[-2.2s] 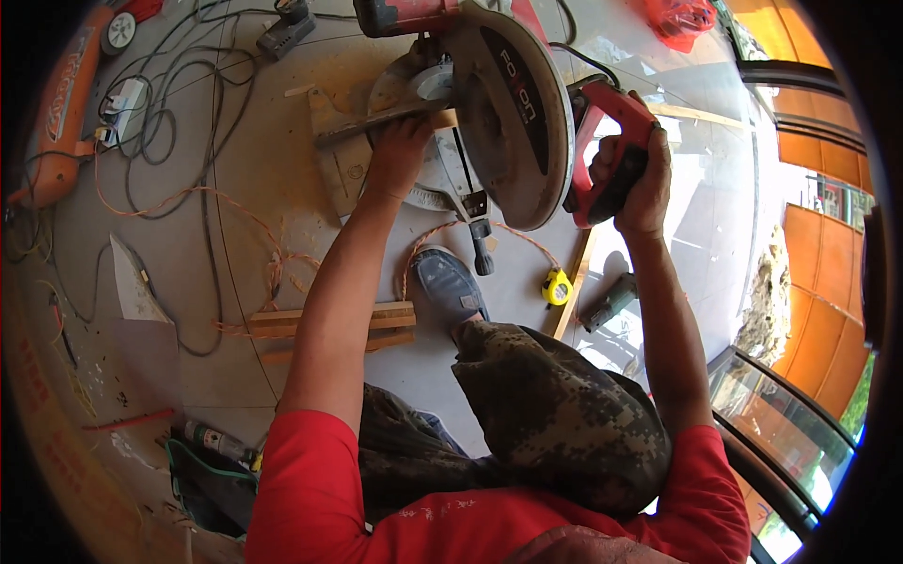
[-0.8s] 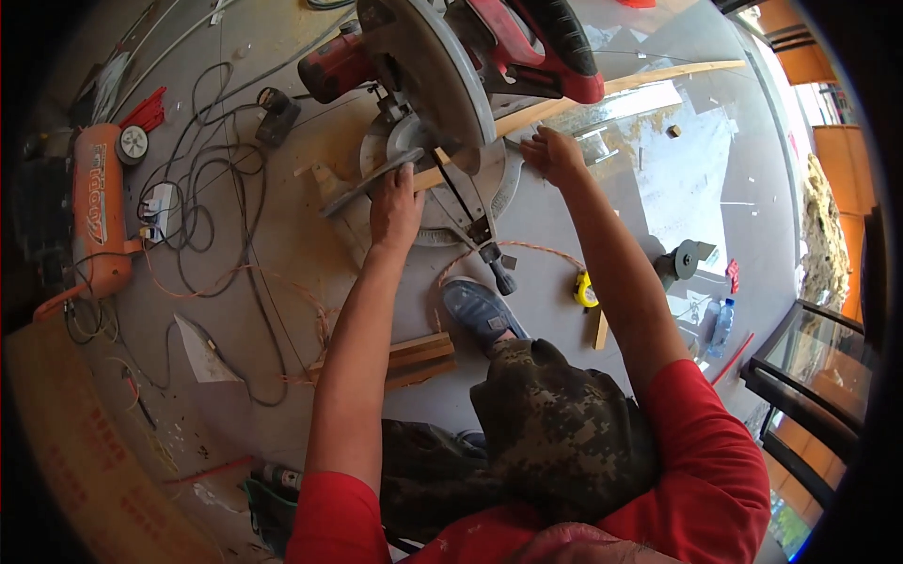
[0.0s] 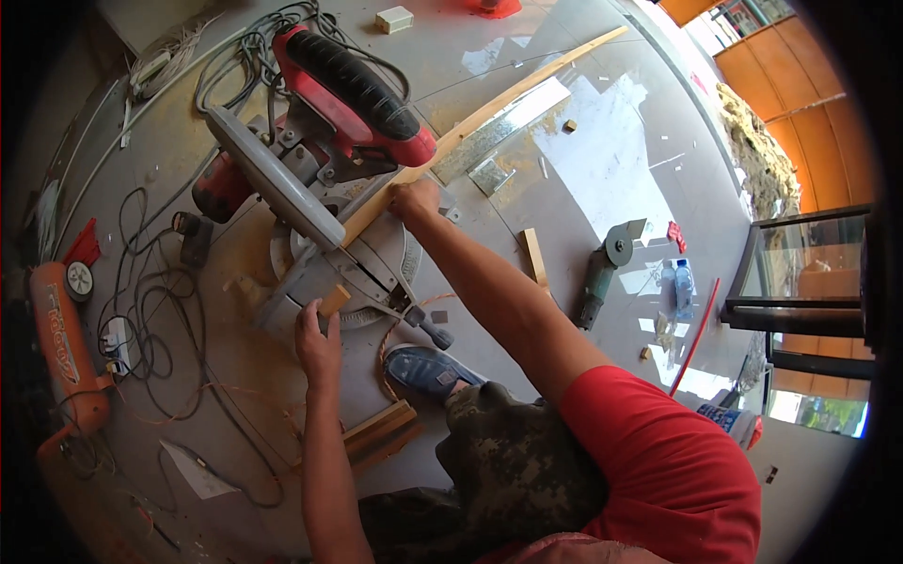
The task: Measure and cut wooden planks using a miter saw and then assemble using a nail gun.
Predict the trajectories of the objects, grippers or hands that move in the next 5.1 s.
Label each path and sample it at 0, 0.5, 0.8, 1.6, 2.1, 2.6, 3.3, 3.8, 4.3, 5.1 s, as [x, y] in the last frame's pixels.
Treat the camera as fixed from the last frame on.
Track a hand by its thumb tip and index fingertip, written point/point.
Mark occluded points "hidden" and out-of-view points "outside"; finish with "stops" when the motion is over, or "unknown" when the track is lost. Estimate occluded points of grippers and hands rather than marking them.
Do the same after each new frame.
red and grey miter saw: [293, 183] [293, 183] [293, 183] [309, 199] [295, 238] [333, 246] [346, 245] [340, 237] [320, 202] [320, 202]
long wooden strip: [473, 121] [433, 138] [380, 175] [276, 246] [317, 253] [385, 186] [386, 184] [393, 192] stops
small wooden block: [333, 300] [310, 276] [313, 270] [309, 275] [321, 263] [326, 253] [327, 253] [324, 270] [353, 380] [320, 264]
left hand: [334, 317]/[318, 302] [311, 291]/[295, 277] [311, 291]/[300, 276] [327, 274]/[311, 268] [325, 274]/[312, 273] [333, 262]/[327, 258] [334, 261]/[324, 253] [328, 285]/[320, 273] [350, 392]/[346, 379] [323, 280]/[310, 272]
right hand: [391, 191]/[397, 200] [389, 196]/[395, 214] [424, 161]/[426, 173] [431, 39]/[419, 38] [374, 71]/[384, 118] [440, 138]/[431, 180] [451, 167]/[440, 201] [435, 148]/[421, 174] [421, 137]/[417, 152] [381, 206]/[386, 214]

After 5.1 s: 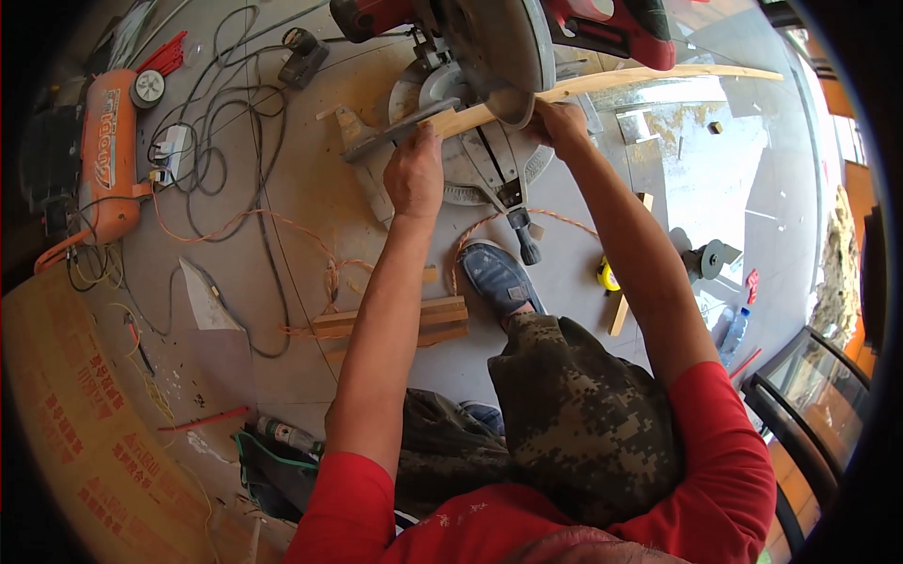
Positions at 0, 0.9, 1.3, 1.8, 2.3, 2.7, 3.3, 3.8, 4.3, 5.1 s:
red and grey miter saw: [494, 59] [494, 59] [491, 49] [497, 99] [505, 111] [518, 116] [498, 60] [498, 60] [498, 60] [479, 44]
long wooden strip: [600, 82] [593, 72] [589, 76] [682, 64] [647, 68] [697, 79] [697, 79] [593, 82] [591, 76] [586, 74]
small wooden block: [442, 124] [430, 127] [442, 123] [448, 117] [455, 115] [443, 136] [425, 230] [430, 145] [442, 123] [446, 122]
left hand: [438, 141]/[428, 128] [424, 142]/[414, 129] [432, 139]/[424, 124] [448, 133]/[444, 120] [446, 137]/[449, 117] [432, 159]/[435, 139] [416, 247]/[413, 229] [423, 165]/[415, 147] [440, 138]/[432, 125] [439, 137]/[433, 122]
right hand: [524, 99]/[525, 109] [562, 51]/[565, 71] outside [648, 45]/[614, 79] [652, 103]/[611, 127] [656, 67]/[612, 80] [566, 90]/[560, 102] [505, 109]/[503, 116] [513, 100]/[515, 112] outside

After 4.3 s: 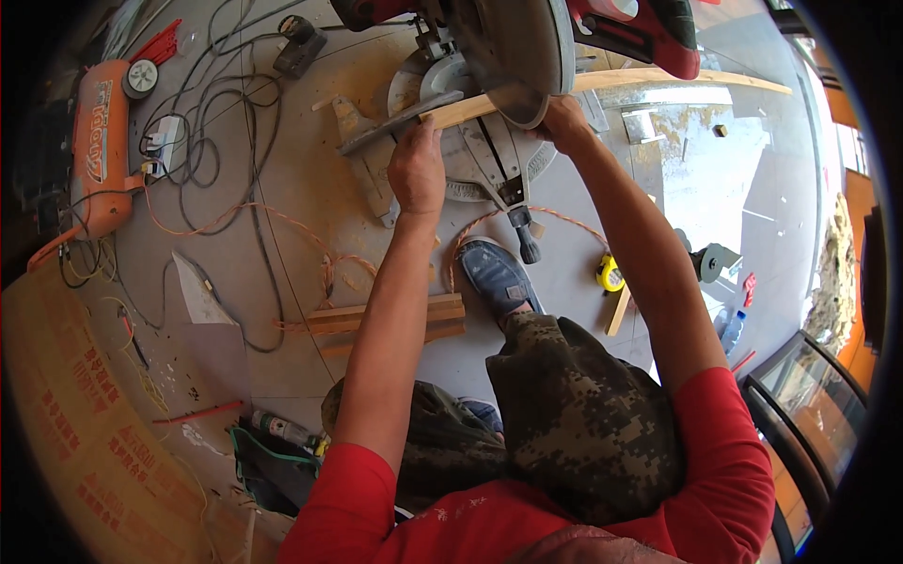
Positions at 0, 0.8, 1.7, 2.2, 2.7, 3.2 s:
red and grey miter saw: [508, 59] [484, 41] [506, 99] [504, 111] [492, 104] [496, 67]
long wooden strip: [607, 79] [610, 73] [695, 65] [648, 67] [690, 64] [690, 64]
small wooden block: [443, 117] [447, 116] [455, 107] [448, 117] [415, 239] [438, 250]
left hand: [440, 132]/[432, 118] [439, 130]/[433, 116] [456, 123]/[452, 118] [433, 135]/[436, 118] [403, 258]/[399, 244] [418, 267]/[434, 235]

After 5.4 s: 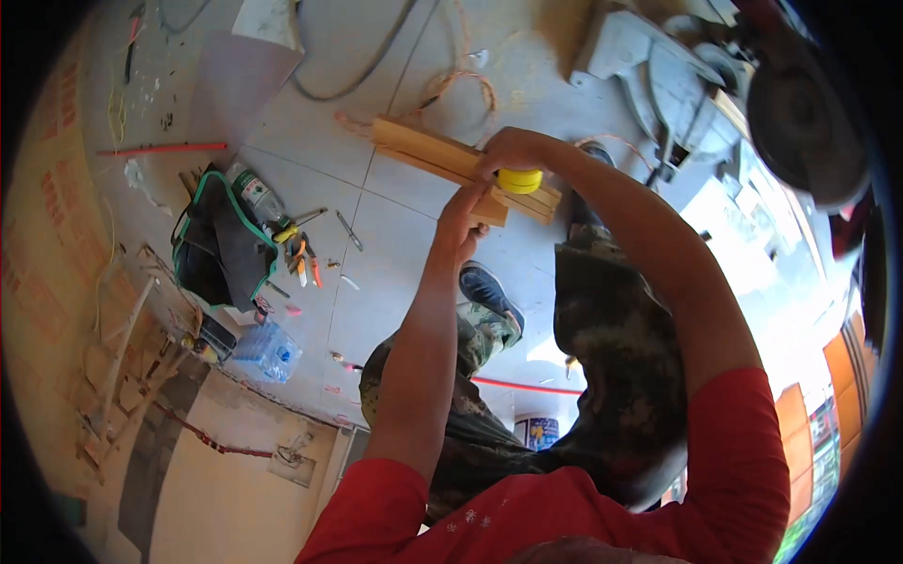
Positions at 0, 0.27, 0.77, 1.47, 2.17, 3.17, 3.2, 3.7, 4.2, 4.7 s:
bundle of short wooden planks: [459, 169] [395, 247] [593, 540] [749, 527] hidden hidden hidden hidden hidden hidden
yellow tape measure: [519, 178] [467, 309] [621, 557] [733, 546] [814, 483] hidden hidden hidden hidden hidden
left hand: [475, 188]/[480, 192] [410, 290]/[439, 286] [586, 560]/[584, 542] [729, 555]/[728, 536] unknown
right hand: [486, 181]/[481, 175] [425, 302]/[428, 273] [600, 562]/[602, 539] [732, 541]/[729, 540] unknown

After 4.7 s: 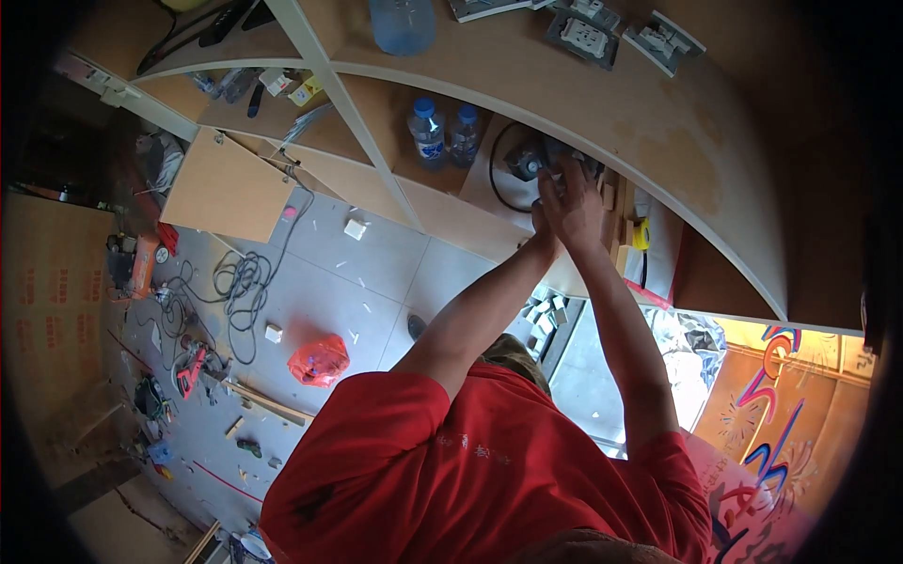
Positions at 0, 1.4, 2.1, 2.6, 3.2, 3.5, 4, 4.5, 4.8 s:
clear water bottle with blue label: [427, 134] [341, 259] [347, 431] [198, 484] [160, 548] [165, 548] [165, 545] [163, 535] [163, 537]
blue bottle cap: [423, 107] [261, 170] [551, 162] [467, 162] [377, 176] [369, 186] [368, 198] [370, 214] [367, 221]
left hand: [549, 193]/[565, 183] [336, 350]/[349, 288] [291, 464]/[223, 486] unknown
right hand: [546, 177]/[556, 157] [252, 226]/[225, 186] [572, 191]/[534, 141] [480, 186]/[454, 158] [380, 197]/[362, 183] [376, 203]/[364, 194] [379, 217]/[374, 205] [379, 232]/[372, 221] [378, 239]/[368, 226]

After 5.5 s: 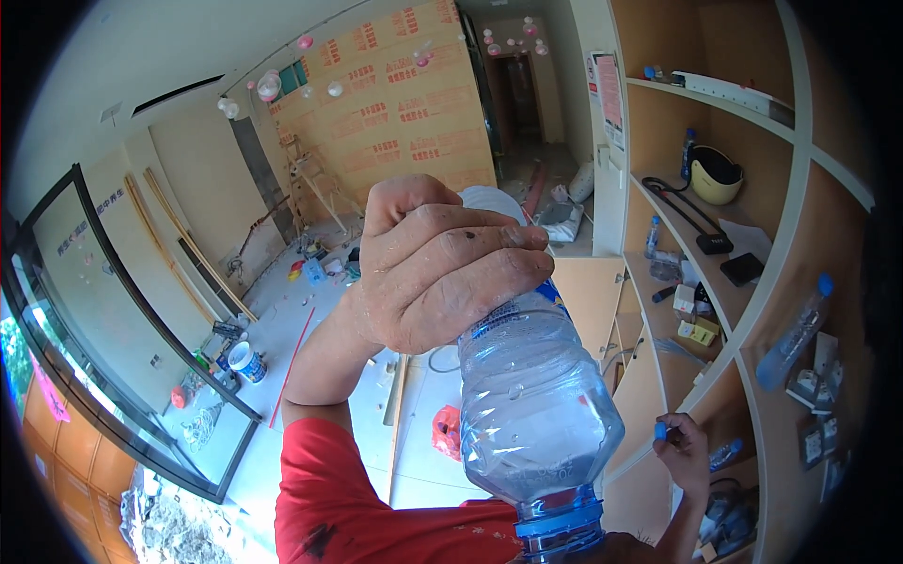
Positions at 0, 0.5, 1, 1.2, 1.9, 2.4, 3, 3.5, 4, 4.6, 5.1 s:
bundle of short wooden planks: [712, 546] [712, 546] [712, 546] [712, 546] [712, 546] [712, 546] [712, 546] [712, 546] [712, 546] [712, 546] outside
clear water bottle with blue label: [529, 355] [518, 362] [500, 357] [495, 347] [498, 379] [538, 401] [512, 436] [537, 443] [592, 460] [702, 422] [697, 447]
blue bottle cap: [660, 430] [659, 435] [652, 438] [650, 436] [656, 437] [619, 422] [581, 444] [606, 450] [603, 467] [703, 398] hidden
left hand: [516, 285]/[541, 253] [512, 289]/[533, 253] [499, 286]/[517, 249] [495, 279]/[512, 242] [508, 319]/[519, 291] [529, 446]/[547, 397] [496, 474]/[523, 461] [526, 475]/[545, 458] [565, 486]/[584, 472] [695, 442]/[699, 422] [689, 551]/[701, 540]
right hand: [656, 447]/[661, 425] [654, 449]/[661, 427] [646, 453]/[655, 430] [643, 450]/[652, 428] [648, 457]/[656, 425] [611, 448]/[618, 408] [579, 464]/[578, 427] [597, 466]/[607, 442] [588, 475]/[612, 458] outside outside

